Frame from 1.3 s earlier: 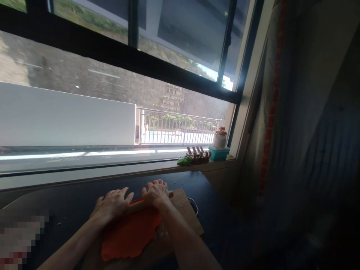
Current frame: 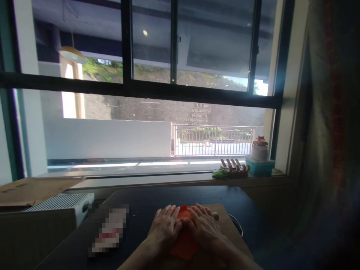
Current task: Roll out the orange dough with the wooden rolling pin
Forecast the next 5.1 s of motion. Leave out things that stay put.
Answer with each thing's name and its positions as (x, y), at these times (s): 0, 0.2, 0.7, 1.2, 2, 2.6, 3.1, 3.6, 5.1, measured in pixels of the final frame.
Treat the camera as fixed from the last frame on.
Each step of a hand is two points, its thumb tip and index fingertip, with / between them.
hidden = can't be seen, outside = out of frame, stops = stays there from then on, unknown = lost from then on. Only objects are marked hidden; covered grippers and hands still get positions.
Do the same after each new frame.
wooden rolling pin: (184, 222) (183, 214) (182, 219) (180, 214) (182, 216) (183, 217) (187, 227) (183, 216) (191, 219)
orange dough sheet: (184, 235) (182, 234) (183, 234) (182, 230) (186, 239) (186, 238) (190, 238) (187, 239) (190, 229)
left hand: (180, 219)/(179, 208) (179, 207)/(175, 200) (178, 221)/(179, 211) (176, 206)/(172, 201) (179, 207)/(174, 201) (179, 210)/(175, 203) (183, 232)/(178, 212) (178, 207)/(174, 202) (182, 210)/(181, 202)
right hand: (189, 219)/(188, 210) (186, 204)/(186, 204) (188, 213)/(185, 211) (184, 200)/(183, 202) (188, 203)/(188, 204) (190, 207)/(190, 206) (197, 225)/(196, 212) (190, 203)/(190, 204) unknown

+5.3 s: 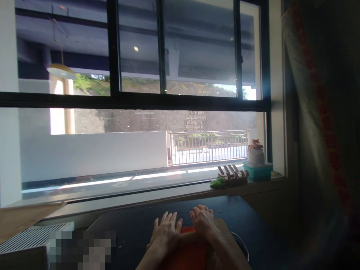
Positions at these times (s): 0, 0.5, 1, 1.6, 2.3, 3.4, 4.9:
wooden rolling pin: (188, 238) (188, 242) (186, 243) (186, 238) (181, 243) (180, 241) (178, 238)
orange dough sheet: (188, 254) (187, 261) (185, 261) (180, 260) (178, 265) stops
left hand: (180, 222)/(179, 216) (183, 233)/(182, 224) (180, 232)/(181, 225) (178, 222)/(176, 216) (169, 228)/(168, 222) (169, 227)/(167, 220) (168, 224)/(167, 217)
right hand: (192, 211)/(192, 212) (192, 225)/(193, 225) (192, 225)/(193, 224) (191, 219)/(193, 223) (190, 226)/(192, 226) (189, 219)/(190, 221) (187, 215)/(189, 218)

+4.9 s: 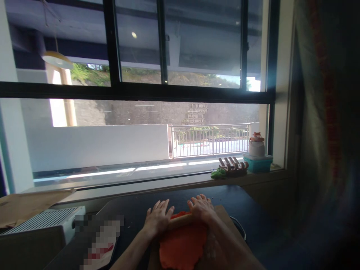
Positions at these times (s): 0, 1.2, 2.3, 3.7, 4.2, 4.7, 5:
wooden rolling pin: (181, 221) (182, 230) (183, 241) (183, 219) (184, 234) (211, 210) (211, 209)
orange dough sheet: (182, 242) (182, 243) (183, 239) (182, 242) (180, 229) (182, 235) (184, 234)
left hand: (172, 209)/(170, 203) (172, 226)/(170, 211) (171, 249)/(171, 227) (175, 213)/(173, 205) (163, 200)/(164, 203) (182, 217)/(178, 219) (180, 214)/(177, 207)
right hand: (189, 201)/(191, 204) (192, 220)/(193, 213) (196, 242)/(196, 225) (190, 206)/(192, 205) (206, 236)/(200, 232) (217, 219)/(216, 216) (217, 219)/(216, 215)

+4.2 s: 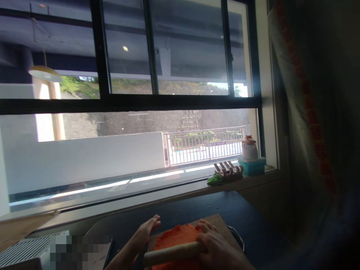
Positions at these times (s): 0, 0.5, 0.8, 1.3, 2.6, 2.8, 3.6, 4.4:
wooden rolling pin: (181, 251) (209, 221) (208, 220) (198, 228) (179, 242) (181, 237) (180, 236) (177, 234)
orange dough sheet: (176, 245) (179, 253) (180, 251) (178, 256) (178, 257) (178, 255) stops
left hand: (157, 215)/(159, 217) (178, 232)/(174, 234) (175, 228)/(173, 220) (164, 244)/(154, 228) (171, 232)/(171, 225) (169, 225)/(168, 219) (169, 222)/(170, 219) (167, 214)/(163, 207)
right hand: (204, 251)/(198, 246) (216, 230)/(214, 226) (215, 229)/(214, 225) (210, 242)/(207, 241) (187, 216)/(189, 214) (188, 211)/(190, 211) (185, 208)/(188, 210) (184, 206)/(186, 210)

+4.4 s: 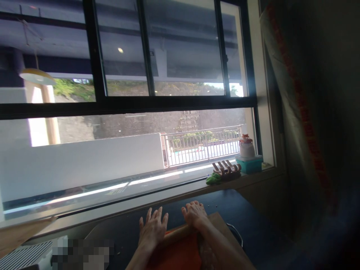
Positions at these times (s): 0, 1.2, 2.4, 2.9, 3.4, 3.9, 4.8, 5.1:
wooden rolling pin: (177, 234) (178, 241) (175, 230) (175, 230) (175, 236) (174, 243) (175, 245) (173, 261)
orange dough sheet: (176, 254) (177, 262) (176, 261) (177, 264) (177, 267) (175, 249) (173, 238) (173, 250)
left hand: (166, 215)/(162, 208) (170, 238)/(171, 226) (163, 219)/(165, 217) (164, 219)/(165, 217) (164, 234)/(163, 227) (163, 218)/(163, 215) (162, 238)/(166, 232) (163, 254)/(162, 238)
right hand: (183, 207)/(186, 210) (185, 227)/(187, 232) (183, 211)/(187, 220) (182, 213)/(186, 221) (183, 229)/(184, 231) (179, 211)/(182, 213) (179, 219)/(182, 214) (179, 243)/(180, 230)

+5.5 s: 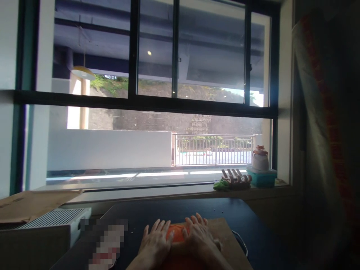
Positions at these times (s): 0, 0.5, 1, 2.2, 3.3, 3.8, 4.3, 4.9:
wooden rolling pin: (178, 248) (176, 260) (178, 238) (178, 250) (180, 244) (180, 245) (177, 237) (178, 246)
left hand: (172, 234)/(169, 223) (170, 254)/(169, 238) (167, 230)/(171, 226) (171, 240)/(170, 229) (170, 235)/(170, 224) (169, 239)/(171, 228) (171, 225)/(169, 218) (171, 238)/(170, 226)
right hand: (185, 229)/(186, 220) (183, 249)/(182, 238) (183, 212)/(186, 212) (183, 231)/(185, 225) (183, 227)/(185, 222) (183, 228)/(185, 222) (182, 216)/(184, 211) (185, 231)/(185, 226)

